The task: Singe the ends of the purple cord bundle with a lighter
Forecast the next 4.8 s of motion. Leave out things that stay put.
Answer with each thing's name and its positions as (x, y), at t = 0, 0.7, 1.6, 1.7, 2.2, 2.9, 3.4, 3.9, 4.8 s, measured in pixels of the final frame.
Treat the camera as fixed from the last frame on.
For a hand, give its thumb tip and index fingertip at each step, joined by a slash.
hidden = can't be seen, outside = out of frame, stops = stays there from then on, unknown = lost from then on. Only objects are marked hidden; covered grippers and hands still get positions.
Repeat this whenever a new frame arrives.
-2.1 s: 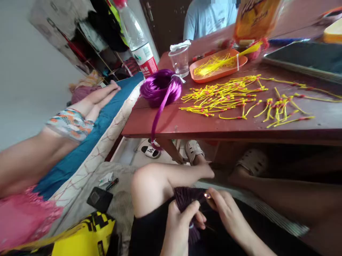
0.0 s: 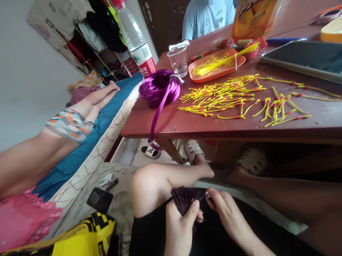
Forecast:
red lighter: (209, 197) (215, 190) (226, 206) (226, 208) (226, 209) (225, 205) (225, 194) (222, 196) (218, 194)
left hand: (198, 200)/(201, 213) (194, 197)/(197, 208) (200, 200)/(202, 207) (200, 200)/(202, 208) (198, 199)/(202, 209) (198, 199)/(198, 201) (197, 198)/(197, 204) (199, 199)/(203, 207) (195, 196)/(197, 207)
right hand: (207, 187)/(218, 205) (206, 189)/(203, 196) (200, 203)/(199, 202) (200, 204)/(198, 201) (200, 203)/(198, 202) (201, 199)/(199, 201) (205, 192)/(206, 190) (198, 196)/(201, 206) (202, 193)/(200, 201)

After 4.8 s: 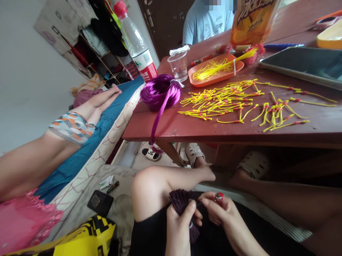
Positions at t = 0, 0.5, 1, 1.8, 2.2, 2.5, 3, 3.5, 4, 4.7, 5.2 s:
red lighter: (219, 198) (210, 200) (208, 200) (208, 201) (209, 199) (208, 200) (208, 200) (208, 202) (214, 198) (219, 201) (213, 200)
left hand: (195, 200)/(198, 211) (196, 200)/(197, 209) (196, 200)/(197, 210) (198, 202)/(200, 214) (199, 203)/(201, 213) (200, 204)/(201, 217) (203, 208)/(204, 224) (203, 208)/(204, 221) (200, 205)/(202, 216) (203, 205)/(207, 210) (190, 197)/(192, 200)
right hand: (203, 197)/(201, 205) (207, 189)/(216, 211) (207, 191)/(215, 211) (207, 191)/(217, 210) (208, 189)/(217, 209) (208, 190)/(217, 208) (208, 189)/(217, 210) (206, 193)/(215, 211) (214, 186)/(211, 207) (198, 199)/(198, 207) (197, 199)/(198, 203)

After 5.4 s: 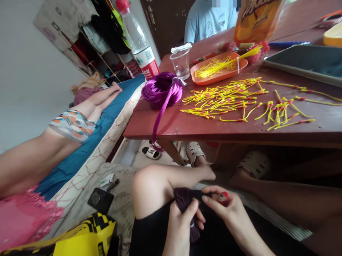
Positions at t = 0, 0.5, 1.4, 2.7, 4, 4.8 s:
red lighter: (223, 198) (221, 198) (222, 198) (211, 200) (211, 197) (212, 195)
left hand: (198, 198)/(201, 204) (202, 199)/(204, 202) (202, 198)/(205, 203) (197, 197)/(198, 207) (200, 200)/(199, 206) (200, 203)/(201, 213)
right hand: (201, 196)/(202, 193) (199, 196)/(200, 206) (199, 195)/(200, 206) (209, 188)/(217, 210) (209, 187)/(219, 208) (210, 187)/(220, 205)

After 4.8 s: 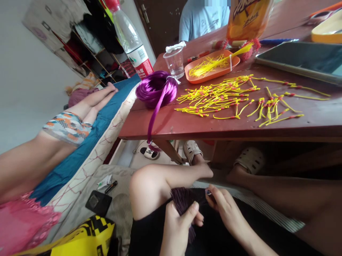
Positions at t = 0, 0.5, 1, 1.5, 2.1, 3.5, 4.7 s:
red lighter: (209, 193) (206, 197) (211, 192) (218, 205) (216, 201) (217, 197) (215, 194)
left hand: (198, 201)/(199, 211) (199, 202)/(200, 212) (195, 199)/(197, 205) (199, 200)/(201, 202) (191, 196)/(190, 190) (196, 198)/(198, 207) (195, 198)/(196, 203)
right hand: (207, 186)/(217, 203) (204, 188)/(214, 205) (205, 187)/(200, 199) (197, 200)/(195, 203) (196, 198)/(194, 205) (196, 195)/(197, 204) (196, 194)/(195, 197)

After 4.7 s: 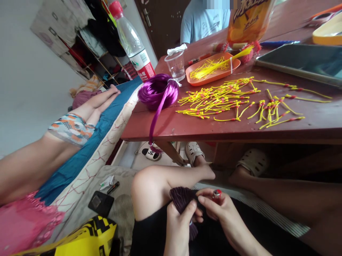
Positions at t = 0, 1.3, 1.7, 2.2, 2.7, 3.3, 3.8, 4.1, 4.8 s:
red lighter: (217, 196) (208, 199) stops
left hand: (196, 199)/(198, 204) (195, 198)/(195, 206) (194, 198)/(195, 205) (193, 200)/(196, 209) (194, 199)/(196, 208) (197, 201)/(198, 208) (198, 203)/(198, 210) (198, 201)/(197, 209) (200, 203)/(200, 212)
right hand: (198, 195)/(197, 199) (206, 189)/(215, 211) (206, 190)/(215, 211) (205, 191)/(214, 209) (206, 190)/(214, 208) (207, 190)/(214, 207) (206, 190)/(214, 207) (205, 191)/(214, 208) (208, 189)/(207, 205)

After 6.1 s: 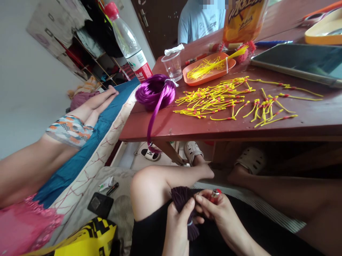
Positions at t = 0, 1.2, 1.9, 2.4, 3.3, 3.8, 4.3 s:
dark purple cord bundle: (183, 201) (184, 200) (178, 200) (178, 200) (178, 196) (181, 187) (180, 177)
red lighter: (215, 196) (217, 198) (209, 198) (206, 197) (203, 194) (203, 186) (204, 177)
left hand: (196, 198)/(200, 198) (199, 199)/(202, 208) (192, 196)/(195, 206) (192, 197)/(194, 204) (192, 193)/(194, 202) (195, 185)/(195, 192) (193, 175)/(195, 181)
right hand: (195, 195)/(197, 203) (194, 197)/(199, 210) (209, 184)/(205, 204) (203, 187)/(211, 208) (202, 184)/(209, 207) (203, 176)/(209, 196) (204, 169)/(206, 187)

